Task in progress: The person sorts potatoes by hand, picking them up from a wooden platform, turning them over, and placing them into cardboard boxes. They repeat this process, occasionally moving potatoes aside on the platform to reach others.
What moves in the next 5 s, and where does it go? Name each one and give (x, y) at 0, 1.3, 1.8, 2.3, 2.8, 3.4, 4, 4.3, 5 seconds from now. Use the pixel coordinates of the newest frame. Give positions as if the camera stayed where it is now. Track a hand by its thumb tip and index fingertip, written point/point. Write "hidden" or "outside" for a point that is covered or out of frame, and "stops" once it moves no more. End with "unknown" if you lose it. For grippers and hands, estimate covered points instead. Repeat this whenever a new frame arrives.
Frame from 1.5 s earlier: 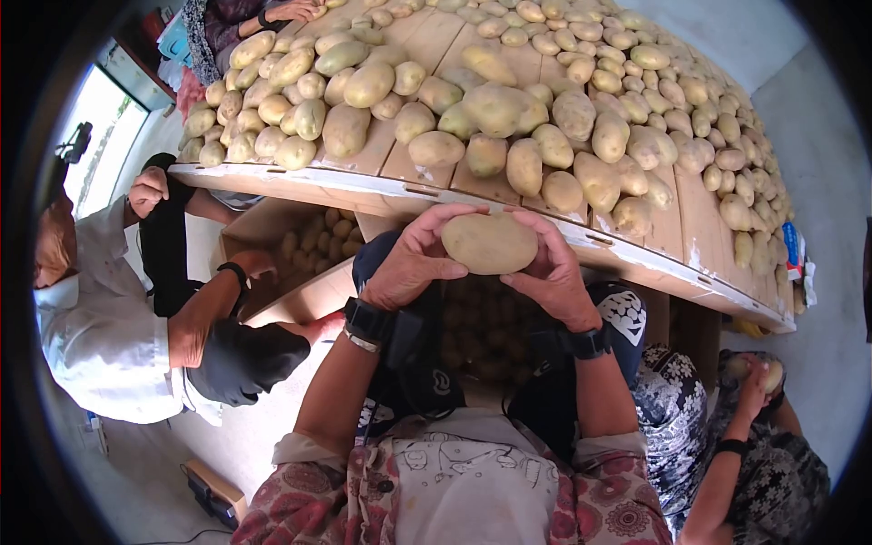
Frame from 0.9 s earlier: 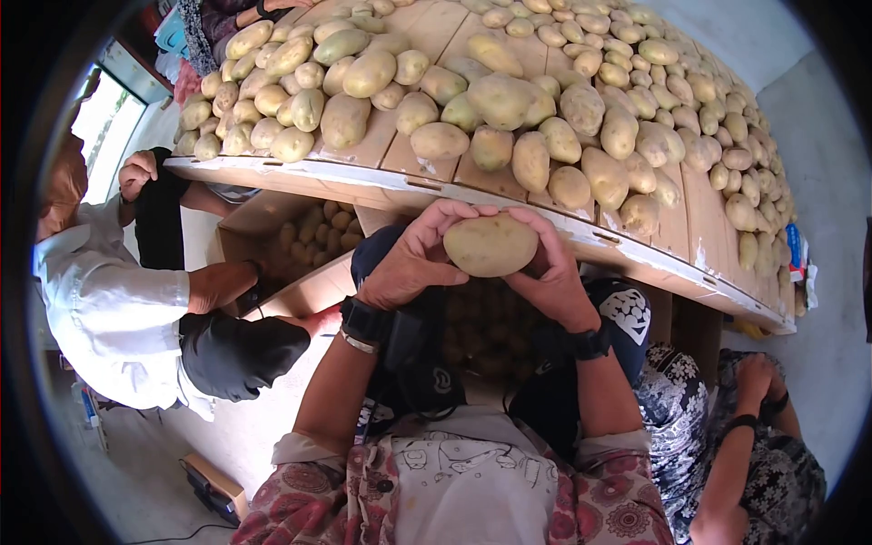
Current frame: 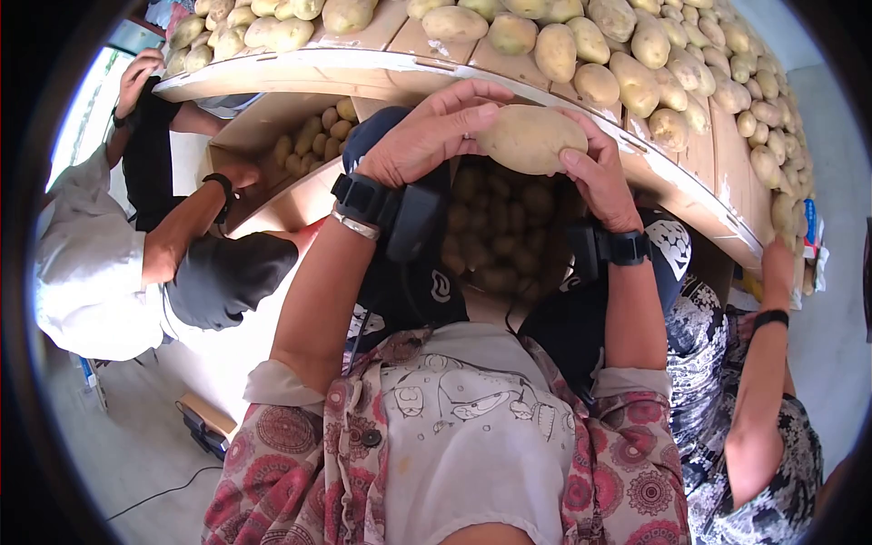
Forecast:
large lumpy greenish potato: (531, 4) (531, 4) (537, 1) (539, 7) (576, 97) (522, 148) (515, 143) stops
left hand: (492, 108)/(511, 98) (396, 78)/(426, 62) (383, 99)/(411, 76) (383, 104)/(417, 84) (411, 107)/(437, 88) (528, 138)/(543, 124) (522, 126)/(523, 120) stops
right hand: (557, 148)/(548, 113) (530, 162)/(535, 164) outside (505, 7)/outside (573, 85)/(550, 58) (571, 121)/(523, 119) (561, 122)/(530, 118) (553, 128)/(542, 111) (561, 127)/(534, 114)

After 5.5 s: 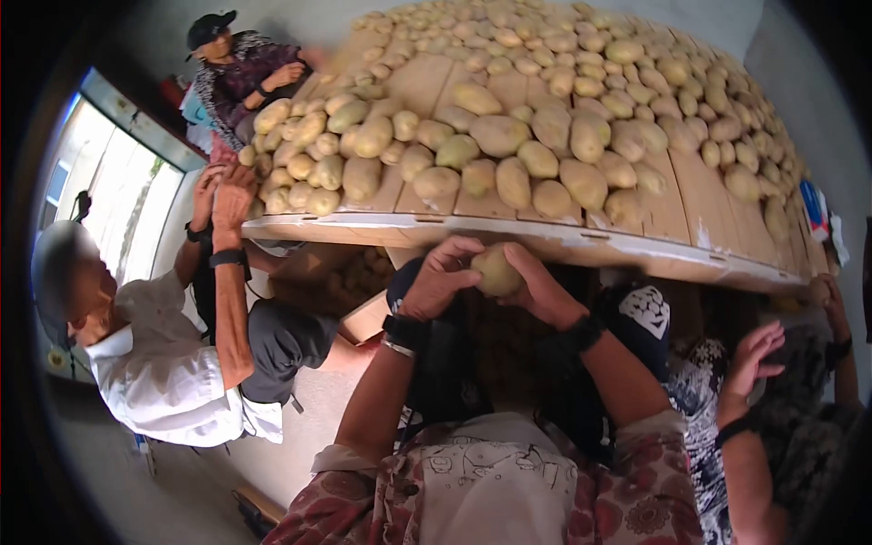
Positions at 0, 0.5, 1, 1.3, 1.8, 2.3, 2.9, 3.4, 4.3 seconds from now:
large lumpy greenish potato: (497, 270) (497, 263) (495, 251) (487, 247) (473, 249) (466, 255) (467, 256) (470, 247) (473, 248)
left hand: (478, 278)/(480, 246) (471, 271)/(483, 232) (463, 250)/(482, 234) (461, 250)/(479, 229) (444, 236)/(483, 239) (426, 225)/(486, 245) (432, 235)/(479, 239) (457, 273)/(463, 221) (472, 282)/(466, 221)
right hand: (510, 247)/(493, 253) (515, 249)/(492, 233) (489, 272)/(504, 214) (479, 273)/(499, 217) (502, 242)/(495, 228) (499, 254)/(492, 237) (499, 256)/(492, 234) (508, 243)/(499, 234) (509, 239)/(501, 233)

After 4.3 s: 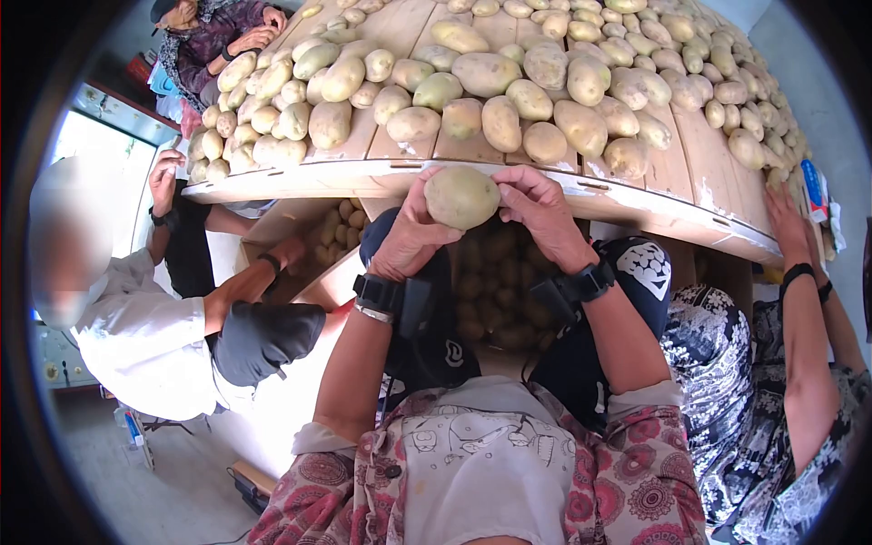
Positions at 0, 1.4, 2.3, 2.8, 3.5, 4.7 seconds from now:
left hand: (460, 238)/(451, 167) (460, 231)/(456, 163) (447, 203)/(460, 166) (436, 190)/(459, 165) (455, 219)/(465, 175) (419, 181)/(462, 171)
right hand: (503, 188)/(492, 180) (495, 200)/(486, 185) (496, 199)/(486, 179) (501, 197)/(491, 181) (494, 206)/(486, 187) (495, 192)/(476, 180)

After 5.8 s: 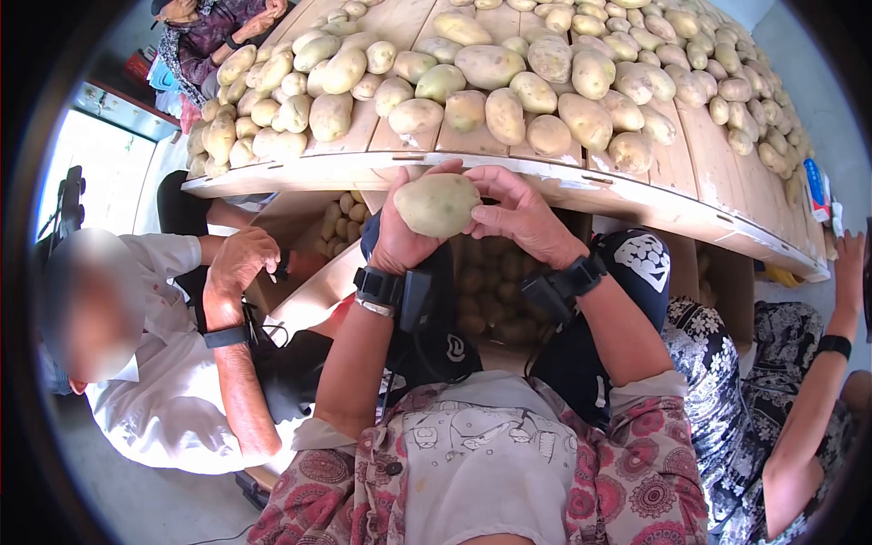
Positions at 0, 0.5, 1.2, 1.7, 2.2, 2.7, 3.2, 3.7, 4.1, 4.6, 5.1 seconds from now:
large lumpy greenish potato: (437, 204) (443, 204) (463, 200) (469, 214) (516, 241) hidden hidden hidden hidden hidden hidden
smooth oblong yellow potato: (591, 74) (591, 74) (591, 74) (591, 74) (591, 74) (591, 74) (591, 74) (591, 68) (590, 59) (510, 210) (467, 217)
left hand: (397, 165)/(459, 162) (408, 165)/(462, 166) (427, 177)/(471, 171) (448, 205)/(475, 182) (461, 220)/(491, 197) (445, 199)/(473, 183) (453, 187)/(468, 159) (456, 185)/(476, 163) (460, 185)/(481, 168) (447, 181)/(488, 178) (450, 195)/(484, 182)
right hand: (476, 209)/(463, 179) (483, 208)/(466, 176) (488, 205)/(469, 175) (522, 174)/(515, 176) (664, 136)/(632, 121) (654, 138)/(623, 122) (589, 142)/(580, 129) (582, 71)/(602, 49) (577, 72)/(603, 43) (504, 181)/(497, 170) (469, 201)/(459, 196)

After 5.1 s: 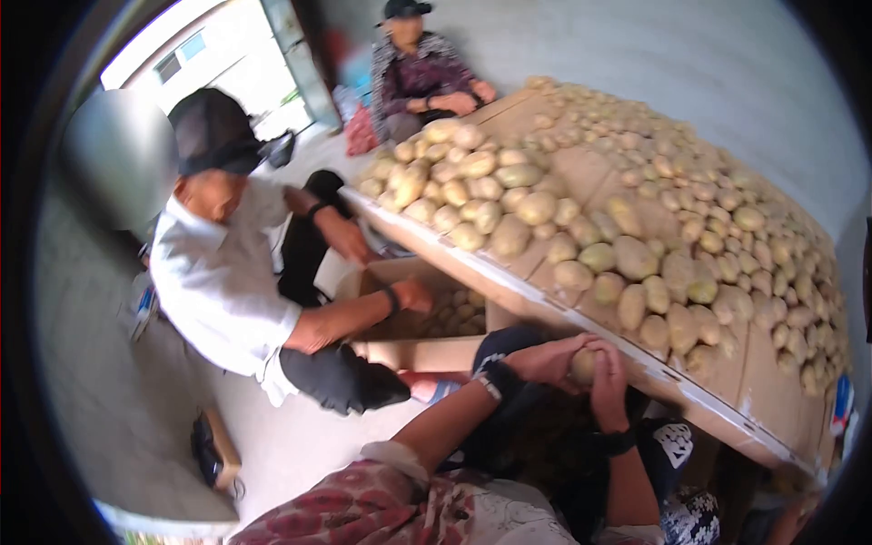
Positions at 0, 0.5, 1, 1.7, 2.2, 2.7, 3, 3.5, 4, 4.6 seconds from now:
smooth oblong yellow potato: (585, 365) (589, 353) (602, 357) (593, 350) (592, 348) (595, 350) stops
left hand: (586, 346)/(604, 347) (573, 320)/(599, 333) (584, 352)/(597, 341) (580, 323)/(597, 341) (575, 322)/(597, 341) (580, 337)/(599, 338) (581, 328)/(601, 329) (581, 336)/(596, 334) stops
right hand: (595, 356)/(589, 350) (603, 362)/(610, 345) (631, 355)/(620, 348) (623, 355)/(611, 351) (618, 357)/(609, 348) (618, 355)/(610, 349) (618, 355)/(612, 342) stops

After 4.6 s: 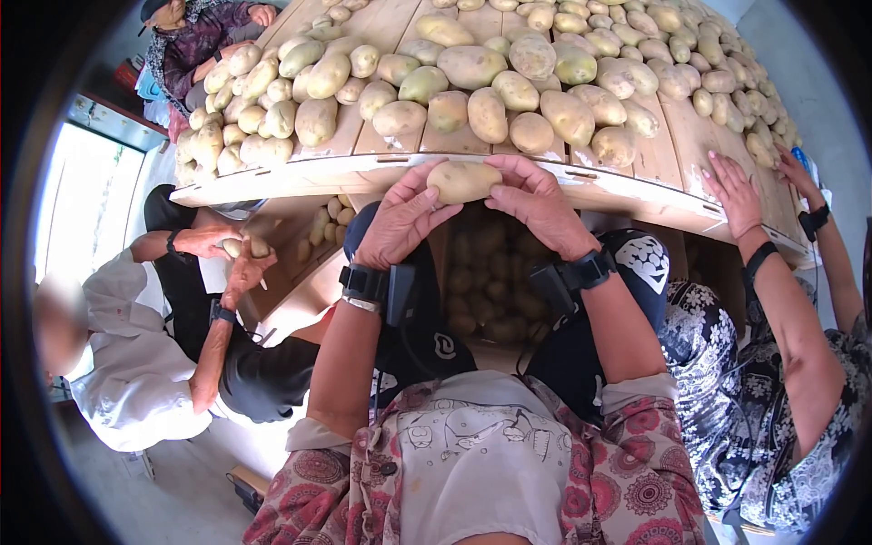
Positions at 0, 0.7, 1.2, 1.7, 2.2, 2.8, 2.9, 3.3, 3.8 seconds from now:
smooth oblong yellow potato: (463, 181) (463, 183) (457, 188) (451, 192) (450, 185) (465, 187) (470, 192) (488, 216) (532, 281)
left hand: (432, 187)/(446, 162) (420, 176)/(444, 162) (420, 170)/(451, 166) (418, 171)/(449, 170) (407, 164)/(445, 163) (439, 200)/(447, 166) (445, 209)/(451, 171) (458, 219)/(462, 195) (441, 200)/(461, 183)
right hand: (495, 188)/(484, 164) (491, 194)/(483, 167) (482, 200)/(476, 170) (479, 211)/(469, 179) (485, 203)/(474, 172) (500, 168)/(482, 166) (503, 165)/(482, 171) (488, 183)/(470, 188) (551, 173)/(541, 158)

